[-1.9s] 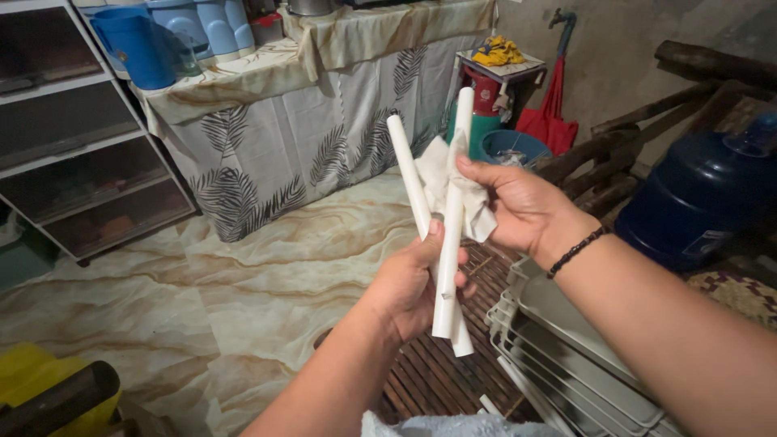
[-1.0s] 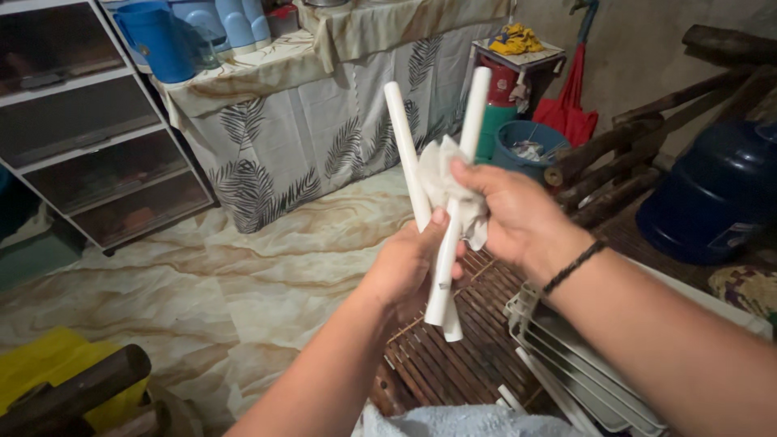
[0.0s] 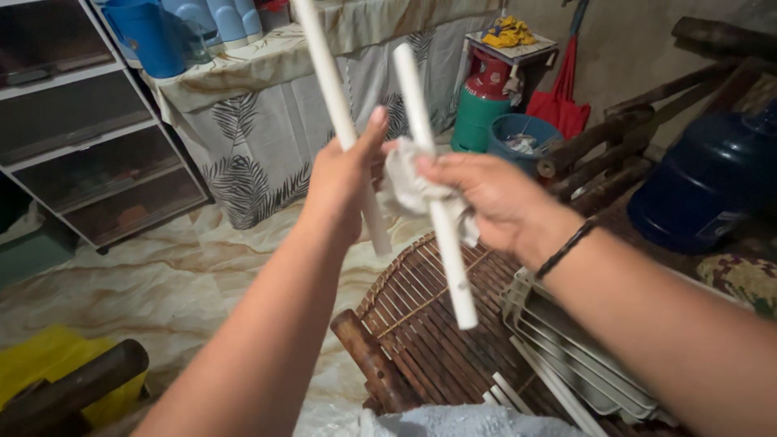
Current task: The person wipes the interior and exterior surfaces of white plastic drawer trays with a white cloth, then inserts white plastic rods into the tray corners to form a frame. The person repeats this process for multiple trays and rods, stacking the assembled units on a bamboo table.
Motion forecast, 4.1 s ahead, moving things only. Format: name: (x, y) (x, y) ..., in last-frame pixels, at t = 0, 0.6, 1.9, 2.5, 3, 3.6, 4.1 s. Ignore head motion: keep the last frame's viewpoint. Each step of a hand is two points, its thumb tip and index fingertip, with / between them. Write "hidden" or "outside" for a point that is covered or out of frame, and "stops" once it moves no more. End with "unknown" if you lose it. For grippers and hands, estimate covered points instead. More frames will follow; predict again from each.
white cloth: (420, 188) (395, 251) (432, 255) (455, 220) (509, 216) (427, 256) (438, 316)
white plastic rod: (435, 188) (374, 191) (333, 200) (357, 217) (352, 211) (360, 218) (360, 239)
white plastic rod: (340, 115) (283, 98) (209, 138) (245, 198) (234, 186) (253, 180) (243, 189)
left hand: (379, 118)/(382, 140) (336, 102)/(330, 112) (276, 132)/(276, 146) (299, 183)/(288, 193) (289, 176)/(284, 182) (308, 171)/(307, 177) (298, 183)/(296, 187)
right hand: (423, 158)/(400, 169) (394, 228)/(378, 239) (421, 239)/(406, 235) (467, 227)/(462, 213) (520, 191)/(503, 193) (427, 232)/(434, 235) (428, 296)/(418, 289)

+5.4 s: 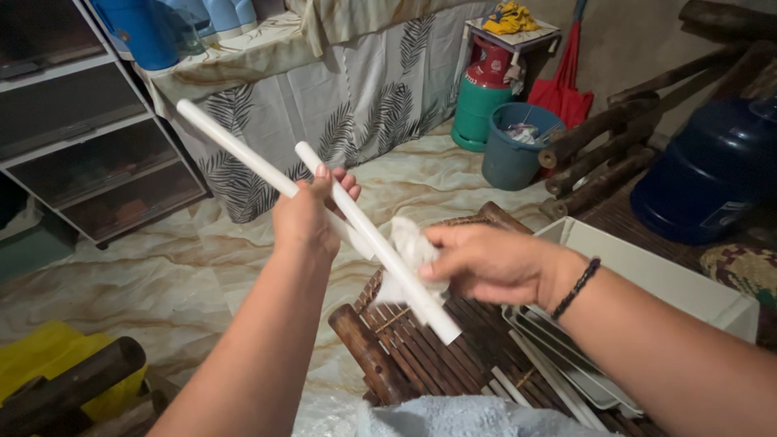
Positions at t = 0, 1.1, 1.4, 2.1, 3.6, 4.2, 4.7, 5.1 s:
white cloth: (409, 259) (464, 105) (425, 205) (435, 208) (470, 234) (604, 281) (723, 304) outside
white plastic rod: (378, 243) (427, 320) (423, 324) (420, 329) (436, 252) (459, 256) (531, 340) (565, 377)
white plastic rod: (277, 180) (446, 193) (439, 202) (447, 205) (440, 146) (475, 160) (669, 295) outside
left hand: (326, 170)/(324, 175) (460, 254)/(448, 244) (453, 255)/(457, 243) (460, 262)/(468, 252) (453, 153)/(465, 178) (500, 156)/(490, 183) (672, 330)/(649, 299) (551, 292)/(555, 309)
right hand: (422, 265)/(396, 255) (459, 84)/(461, 73) (419, 180)/(429, 162) (438, 182)/(445, 174) (453, 212)/(451, 210) (592, 258)/(587, 261) (725, 251)/(710, 255) outside

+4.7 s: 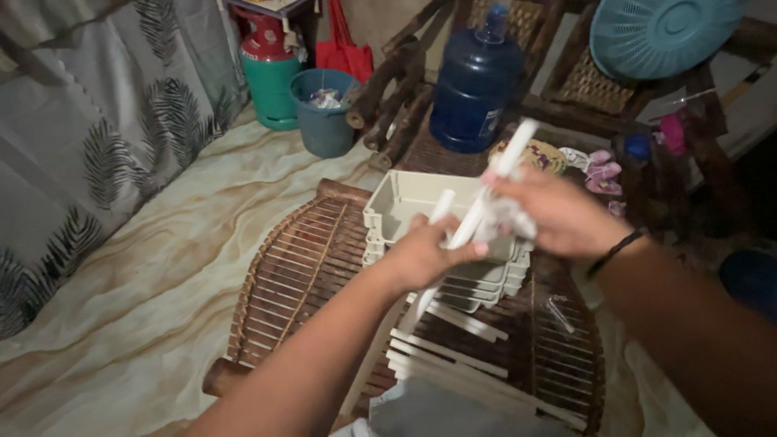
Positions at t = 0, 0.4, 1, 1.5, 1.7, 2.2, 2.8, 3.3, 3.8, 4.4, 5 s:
white cloth: (504, 216) (626, 154) (631, 151) (645, 121) (639, 84) (543, 42) (375, 103) (276, 138) (235, 170) (263, 223) (244, 240)
white plastic rod: (391, 313) (434, 314) (475, 305) (484, 283) (468, 258) (395, 266) (312, 312) (197, 354) (146, 273) (69, 275) (36, 220)
white plastic rod: (471, 223) (621, 145) (620, 144) (617, 134) (616, 119) (511, 77) (397, 118) (295, 146) (278, 181) (356, 246) (342, 251)
white plastic drawer tray: (439, 212) (439, 212) (467, 210) (468, 172) (445, 129) (307, 174) (251, 208) (168, 234) (212, 310) (186, 340) (144, 349)
left hand: (482, 253)/(461, 230) (397, 249)/(406, 261) (455, 238)/(460, 249) (459, 238)/(458, 241) (446, 216)/(443, 217) (353, 225)/(353, 226) (243, 235)/(263, 226) (129, 237)/(170, 257) (198, 247)/(191, 246) (119, 215)/(127, 217) (133, 214)/(109, 186)
right hand: (491, 175)/(484, 180) (627, 121)/(639, 115) (623, 124)/(628, 116) (638, 90)/(640, 79) (656, 43)/(652, 27) outside (349, 115)/(332, 70) (237, 168)/(208, 114) (191, 197)/(164, 161) (220, 203)/(214, 200) (192, 207)/(198, 202)

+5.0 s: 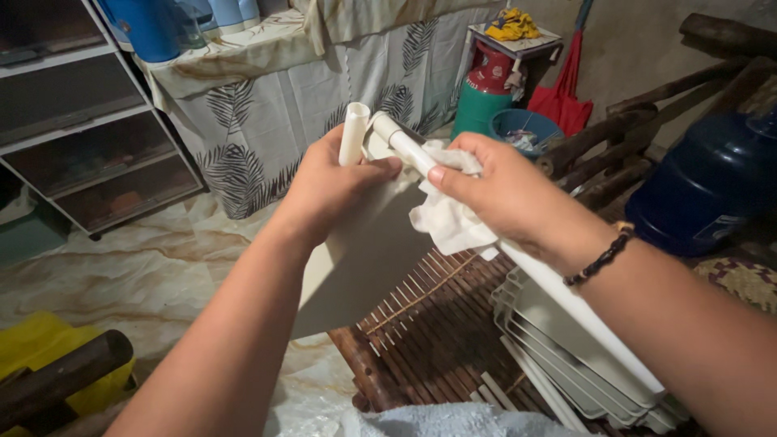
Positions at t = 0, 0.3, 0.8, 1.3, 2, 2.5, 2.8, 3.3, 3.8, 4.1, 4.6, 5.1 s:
white cloth: (452, 212) (453, 212) (435, 200) (437, 221) (455, 276) (456, 269) (451, 275) (435, 315) (440, 328) (452, 304) (471, 222) (434, 280)
white plastic rod: (350, 146) (356, 146) (354, 150) (335, 174) (306, 164) (276, 257) (299, 243) (356, 227) (336, 236) (334, 235) (343, 223) (352, 232)
white plastic rod: (522, 257) (523, 258) (499, 262) (480, 258) (446, 236) (436, 225) (427, 239) (408, 283) (406, 309) (411, 296) (446, 311) (457, 330)
white plastic drawer tray: (370, 249) (371, 248) (364, 251) (367, 253) (350, 245) (382, 232) (376, 214) (341, 302) (336, 250) (330, 243) (349, 220) (363, 214)
left hand: (398, 163)/(389, 141) (402, 169)/(391, 144) (398, 179)/(389, 151) (378, 187)/(361, 158) (346, 177)/(337, 144) (294, 181)/(304, 206) (246, 155)/(261, 168) (313, 180)/(337, 216) (287, 189)/(314, 214) (269, 185)/(295, 209) (275, 162)/(307, 199) (294, 157)/(317, 193)
right hand: (433, 173)/(434, 173) (434, 178)/(433, 176) (418, 174)/(420, 172) (415, 189)/(409, 195) (428, 221)/(422, 241) (426, 232)/(437, 235) (422, 246)/(433, 239) (398, 293)/(416, 282) (409, 326)/(411, 299) (418, 281)/(420, 266) (447, 190)/(445, 184) (397, 278)/(397, 275)

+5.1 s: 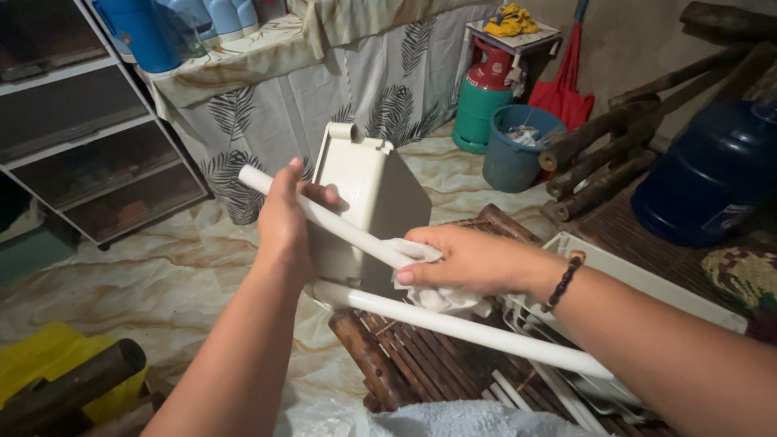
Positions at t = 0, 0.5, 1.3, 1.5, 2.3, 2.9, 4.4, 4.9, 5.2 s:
white cloth: (437, 279) (474, 285) (605, 294) (606, 281) (535, 224) (536, 207) (677, 220) (645, 133) (584, 129)
white plastic rod: (354, 234) (398, 250) (557, 245) (553, 224) (473, 183) (476, 165) (473, 181) (468, 123) (437, 161)
white plastic rod: (461, 329) (462, 318) (427, 337) (428, 345) (422, 353) (420, 346) (466, 368) (523, 326) (530, 294)
white plastic drawer tray: (364, 216) (361, 216) (365, 206) (392, 215) (370, 215) (378, 192) (366, 263) (378, 254) (384, 236)
left hand: (295, 162)/(318, 197) (260, 150)/(332, 197) (366, 175)/(336, 162) (374, 155)/(367, 162) (339, 138)/(337, 163) (340, 104)/(338, 148) (308, 163)/(323, 188) (302, 166)/(324, 176) (301, 216)/(320, 211)
right hand: (401, 279)/(400, 276) (439, 287)/(427, 282) (585, 266)/(569, 265) (580, 248)/(573, 246) (525, 219)/(515, 182) (533, 215)/(511, 169) (596, 197)/(613, 195) (622, 67)/(617, 83) (545, 73)/(551, 99)

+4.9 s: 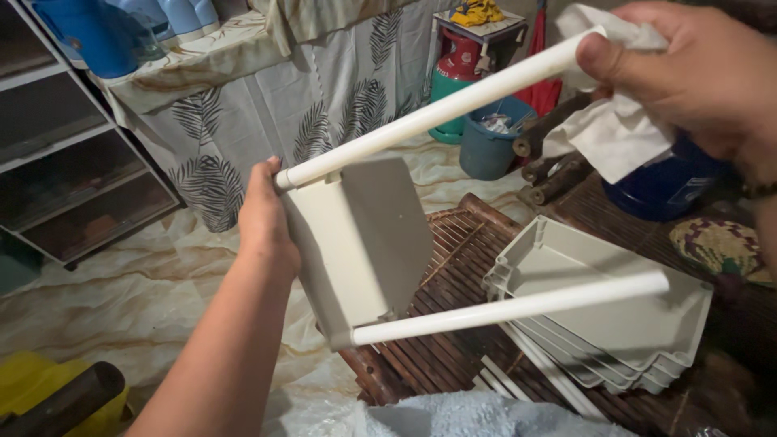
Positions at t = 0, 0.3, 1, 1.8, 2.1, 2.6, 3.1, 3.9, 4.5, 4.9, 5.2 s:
white cloth: (611, 115) (552, 113) (472, 139) (468, 220) (495, 226) (498, 263) (500, 396) (504, 412) (501, 386) (457, 321) (474, 258)
white plastic rod: (439, 112) (409, 152) (424, 233) (458, 240) (483, 251) (490, 232) (490, 232) (490, 232) (490, 232) (490, 232) hidden
white plastic rod: (504, 311) (509, 279) (471, 200) (397, 183) (436, 187) stops
white plastic drawer tray: (358, 249) (363, 230) (366, 268) (386, 279) (412, 266) stops
white plastic rod: hidden hidden hidden (508, 376) (508, 376) (508, 376) (508, 376) (513, 365) (500, 348) (495, 311) (482, 269)
left hand: (272, 163)/(296, 172) (274, 215)/(295, 209) (378, 327)/(358, 309) (319, 375)/(304, 368) (305, 390)/(299, 382) (330, 381)/(327, 375) (390, 342)/(392, 340) (423, 337)/(425, 335) (431, 338)/(435, 337) (424, 260)/(419, 280) (405, 224)/(411, 238)
right hand: (586, 49)/(583, 66) (511, 57)/(519, 84) (448, 151)/(433, 146) (467, 213)/(457, 210) (498, 221)/(478, 212) (502, 267)/(496, 251) (489, 392)/(493, 375) (495, 413)/(497, 388) (477, 360)/(483, 336) (448, 316)/(438, 294) (471, 206)/(462, 214)

